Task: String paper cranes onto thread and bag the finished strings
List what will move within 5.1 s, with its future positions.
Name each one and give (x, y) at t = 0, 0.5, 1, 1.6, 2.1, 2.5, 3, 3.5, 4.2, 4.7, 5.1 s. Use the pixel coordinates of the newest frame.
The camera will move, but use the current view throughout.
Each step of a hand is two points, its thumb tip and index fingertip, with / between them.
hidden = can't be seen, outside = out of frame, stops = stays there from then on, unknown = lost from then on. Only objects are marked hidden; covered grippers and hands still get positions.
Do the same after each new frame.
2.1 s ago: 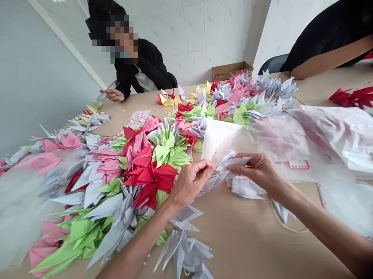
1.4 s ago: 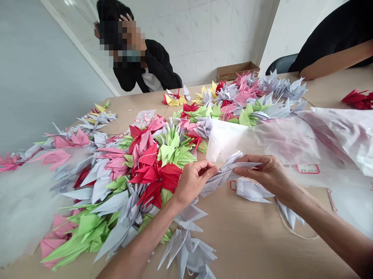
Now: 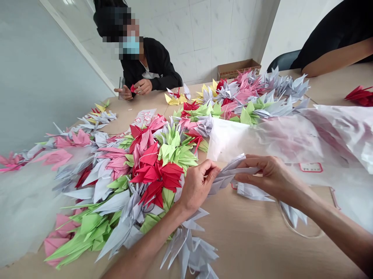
string of pale grey-blue paper cranes: (228, 174) (232, 185) (233, 186) (233, 182) (233, 179) (233, 178) (233, 179) (232, 182) (224, 168) (225, 169) (226, 176)
left hand: (219, 169)/(217, 178) (218, 172)/(222, 168) (236, 204)/(226, 165) (212, 192)/(223, 176) (220, 188)/(227, 171) (221, 186)/(229, 170) (223, 185)/(229, 170) (232, 194)/(232, 168) (219, 178)/(214, 165) (225, 182)/(218, 161) (228, 185)/(225, 168)
right hand: (237, 175)/(235, 181) (236, 182)/(232, 183) (235, 181)/(234, 186) (242, 178)/(245, 186) (243, 175)/(243, 183) (239, 172)/(251, 182) (239, 173)/(252, 184) (237, 172)/(254, 184) (239, 168)/(244, 173) (231, 178)/(235, 189) (233, 180)/(238, 191)

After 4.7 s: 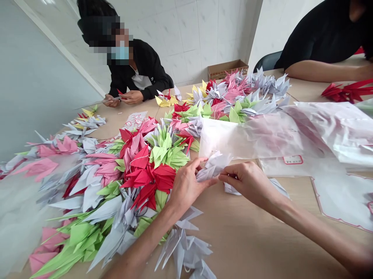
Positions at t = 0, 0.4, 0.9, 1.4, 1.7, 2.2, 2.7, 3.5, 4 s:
string of pale grey-blue paper cranes: (216, 167) (217, 174) (226, 175) (229, 173) (229, 178) (228, 178) (225, 181) (223, 177) (220, 179)
left hand: (216, 180)/(209, 160) (219, 183)/(216, 166) (215, 186)/(215, 172) (207, 199)/(206, 181) (204, 192)/(210, 177) (202, 185)/(213, 171) (208, 188)/(217, 174) (210, 187)/(217, 172) (217, 180)/(211, 169)
right hand: (221, 175)/(225, 185) (223, 177)/(228, 187) (244, 165)/(250, 174) (248, 154)/(245, 158) (234, 168)/(236, 169) (235, 176)/(233, 174) (228, 173)/(226, 171) (227, 172)/(226, 170) (223, 174)/(221, 174)

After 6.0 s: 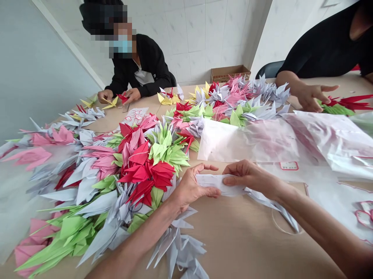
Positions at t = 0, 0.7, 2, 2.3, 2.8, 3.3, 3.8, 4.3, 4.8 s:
string of pale grey-blue paper cranes: (219, 184) (222, 176) (215, 173) (214, 173) (215, 173) (216, 176) (215, 184) (232, 184) (245, 181)
left hand: (226, 194)/(218, 172) (217, 188)/(217, 167) (208, 184)/(211, 164) (212, 185)/(212, 164) (217, 187)/(215, 168) (219, 191)/(214, 174) (206, 197)/(204, 184) (203, 191)/(207, 175) (242, 186)/(240, 167)
right hand: (223, 183)/(224, 187) (241, 153)/(230, 159) (238, 174)/(239, 179) (241, 170)/(242, 176) (245, 164)/(246, 169) (246, 162)/(251, 168) (248, 160)/(240, 156) (253, 182)/(253, 177) (242, 174)/(243, 174)

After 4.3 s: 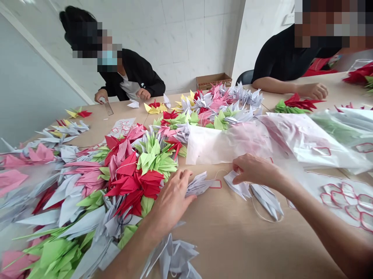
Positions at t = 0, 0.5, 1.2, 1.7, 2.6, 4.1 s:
string of pale grey-blue paper cranes: (219, 184) (229, 180) (218, 175) (218, 173) (216, 170) (210, 177)
left hand: (192, 195)/(195, 179) (226, 185)/(224, 168) (209, 174)/(213, 175) (211, 176)/(211, 173) (211, 173)/(208, 170) (204, 193)/(205, 174)
right hand: (237, 181)/(237, 175) (225, 174)/(226, 174) (234, 177)/(231, 178) (238, 174)/(240, 179) (262, 174)/(264, 178) (225, 162)/(231, 167)

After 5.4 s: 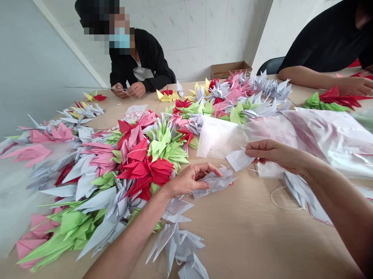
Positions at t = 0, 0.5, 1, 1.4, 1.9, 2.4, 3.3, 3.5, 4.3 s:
string of pale grey-blue paper cranes: (223, 175) (225, 174) (226, 175) (227, 175) (227, 170) (226, 168) (230, 166) (231, 166) (220, 167)
left hand: (215, 190)/(221, 178) (215, 189)/(218, 176) (214, 189)/(220, 176) (215, 190)/(219, 174) (213, 182)/(221, 172) (211, 180)/(220, 171) (212, 179)/(219, 170) (211, 178)/(220, 171) (222, 180)/(215, 158)
right hand: (245, 153)/(250, 162) (246, 154)/(248, 162) (246, 157)/(250, 167) (245, 158)/(246, 168) (244, 153)/(249, 163) (242, 154)/(245, 165) (253, 173)/(257, 178) (251, 162)/(258, 171) (227, 164)/(232, 177)

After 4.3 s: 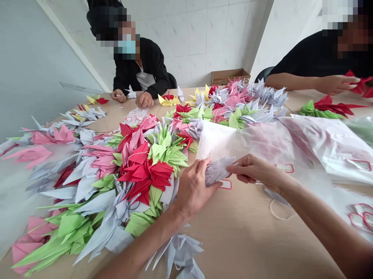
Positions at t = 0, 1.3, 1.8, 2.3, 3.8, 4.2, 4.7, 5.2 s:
string of pale grey-blue paper cranes: (219, 171) (221, 180) (216, 182) (219, 179) stops
left hand: (220, 183)/(214, 162) (216, 190)/(214, 177) (198, 200)/(201, 178) (203, 188)/(207, 176) (215, 186)/(214, 170) (213, 185)/(215, 167) (214, 185)/(214, 169) (215, 187)/(216, 170)
right hand: (225, 168)/(231, 181) (257, 167)/(260, 174) (235, 187)/(224, 171) (230, 183)/(224, 175) (242, 163)/(243, 173) (255, 153)/(255, 161) (257, 154)/(263, 164) unknown

